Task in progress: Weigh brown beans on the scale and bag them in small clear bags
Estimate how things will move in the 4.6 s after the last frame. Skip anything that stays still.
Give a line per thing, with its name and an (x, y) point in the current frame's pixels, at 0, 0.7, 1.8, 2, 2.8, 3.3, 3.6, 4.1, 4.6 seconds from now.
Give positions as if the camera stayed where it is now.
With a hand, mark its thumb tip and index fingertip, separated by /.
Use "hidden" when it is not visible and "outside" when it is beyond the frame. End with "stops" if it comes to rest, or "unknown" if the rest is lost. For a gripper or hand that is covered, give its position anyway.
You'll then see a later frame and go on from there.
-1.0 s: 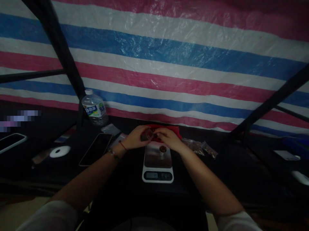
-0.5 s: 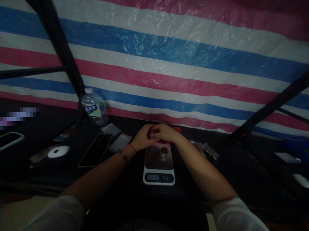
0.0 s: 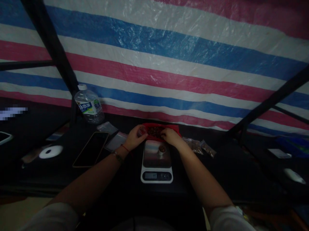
right hand: (163, 136)/(160, 136) (157, 134)/(154, 135) (157, 135)/(157, 135) (158, 135)/(157, 135) (162, 133)/(160, 133) (162, 149)/(161, 150) (162, 148)/(159, 150) (162, 147)/(159, 146) (163, 143)/(162, 146)

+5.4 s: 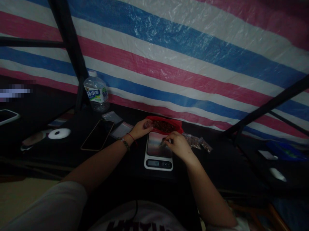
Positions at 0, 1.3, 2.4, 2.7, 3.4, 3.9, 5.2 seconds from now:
small clear plastic cup: (164, 142) (164, 142) (164, 142) (161, 141) (168, 133) (166, 136) (161, 140)
left hand: (153, 128)/(152, 124) (151, 127)/(150, 124) (147, 125)/(143, 123) (149, 124)/(146, 120) (149, 123)/(147, 119) (151, 125)/(149, 121) (153, 130)/(149, 125)
right hand: (165, 141)/(164, 141) (169, 140)/(170, 147) (168, 136)/(164, 133) (160, 147)/(158, 136) (166, 138)/(165, 129) (164, 140)/(164, 133) (170, 130)/(167, 128)

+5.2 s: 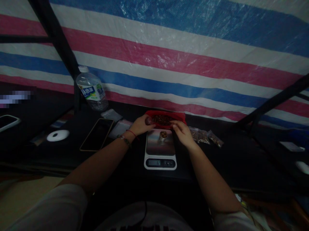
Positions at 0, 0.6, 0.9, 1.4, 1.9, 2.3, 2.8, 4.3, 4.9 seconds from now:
small clear plastic cup: (163, 136) (163, 136) (163, 135) (166, 125) (155, 120) (156, 117) (163, 122) (162, 138) (162, 138)
right hand: (173, 125)/(169, 123) (174, 125)/(169, 123) (165, 142)/(163, 128) (164, 130)/(163, 121) (155, 123)/(149, 119) (157, 121)/(151, 112) (163, 127)/(158, 119) (172, 172)/(168, 164) (176, 169)/(172, 163)

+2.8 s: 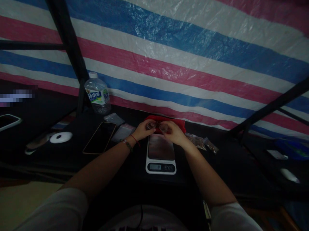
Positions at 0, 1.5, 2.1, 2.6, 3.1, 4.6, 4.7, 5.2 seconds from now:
small clear plastic cup: (164, 128) (162, 143) stops
left hand: (156, 130)/(156, 123) (155, 127)/(154, 121) (154, 127)/(154, 121) (156, 130)/(153, 117) (153, 123)/(152, 120) (150, 119)/(149, 120) (150, 120)/(149, 120) (152, 122)/(151, 122)
right hand: (164, 133)/(160, 125) (172, 176)/(169, 168) (176, 174)/(172, 167) (152, 130)/(150, 129) (154, 119)/(152, 115) (155, 121)/(155, 121) (155, 120)/(155, 121) (153, 122)/(153, 123)

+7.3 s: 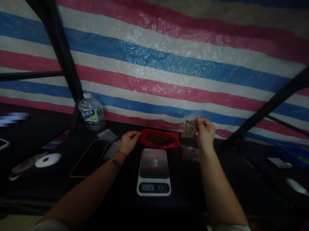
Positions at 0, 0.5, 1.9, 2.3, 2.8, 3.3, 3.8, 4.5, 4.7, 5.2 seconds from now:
small clear zip bag: (190, 127) (185, 152) stops
small clear zip bag: hidden hidden (157, 141) (156, 137) (161, 137) (157, 136) (155, 136) (153, 134) (154, 134) (155, 141)
right hand: (197, 119)/(195, 122) (188, 143)/(187, 144) (156, 143)/(154, 142) (161, 139)/(159, 140) (155, 143)/(157, 145) (156, 144)/(156, 145) (159, 144)/(154, 142) (160, 142)/(153, 137) (161, 141)/(154, 138) (154, 145)/(151, 143)

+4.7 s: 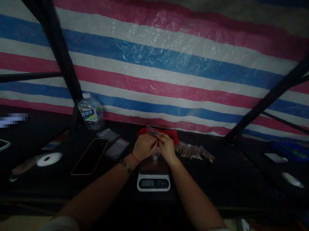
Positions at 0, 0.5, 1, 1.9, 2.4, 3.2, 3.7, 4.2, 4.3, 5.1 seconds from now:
small clear zip bag: (153, 132) (154, 139) (152, 143) (136, 150) (135, 152) stops
left hand: (156, 142)/(155, 143) (154, 145)/(157, 133) (154, 149)/(157, 138) (148, 141)/(151, 142) (152, 136)/(148, 135) (148, 138)/(146, 136) (153, 128)/(153, 127) (151, 128)/(149, 131) (152, 127)/(150, 130) (155, 131)/(155, 133)
right hand: (160, 139)/(154, 136) (153, 143)/(150, 141) (151, 147)/(149, 142) (163, 140)/(155, 137) unknown

